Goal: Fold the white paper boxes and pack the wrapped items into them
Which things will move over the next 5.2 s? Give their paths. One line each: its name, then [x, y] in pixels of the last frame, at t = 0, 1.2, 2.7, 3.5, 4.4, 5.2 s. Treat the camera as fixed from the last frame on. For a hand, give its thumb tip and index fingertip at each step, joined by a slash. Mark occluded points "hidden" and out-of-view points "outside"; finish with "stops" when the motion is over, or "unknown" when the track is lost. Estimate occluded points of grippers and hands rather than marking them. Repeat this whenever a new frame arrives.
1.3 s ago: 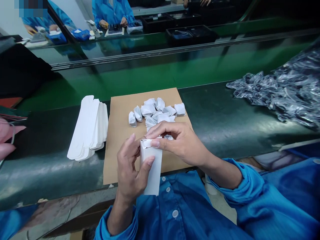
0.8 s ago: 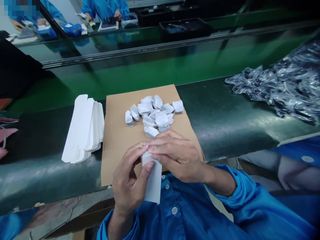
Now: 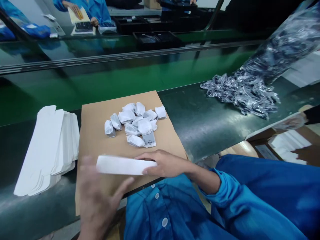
white paper box: [127, 166] [117, 176] [115, 179] hidden [184, 128] [184, 128]
small white wrapped item: [161, 112] [167, 148] hidden hidden hidden hidden
white paper box: [39, 149] [39, 149] [39, 149] [41, 143] [140, 175] [139, 152]
right hand: [139, 177]/[130, 161] [165, 145]/[167, 144] [149, 170]/[141, 158] unknown

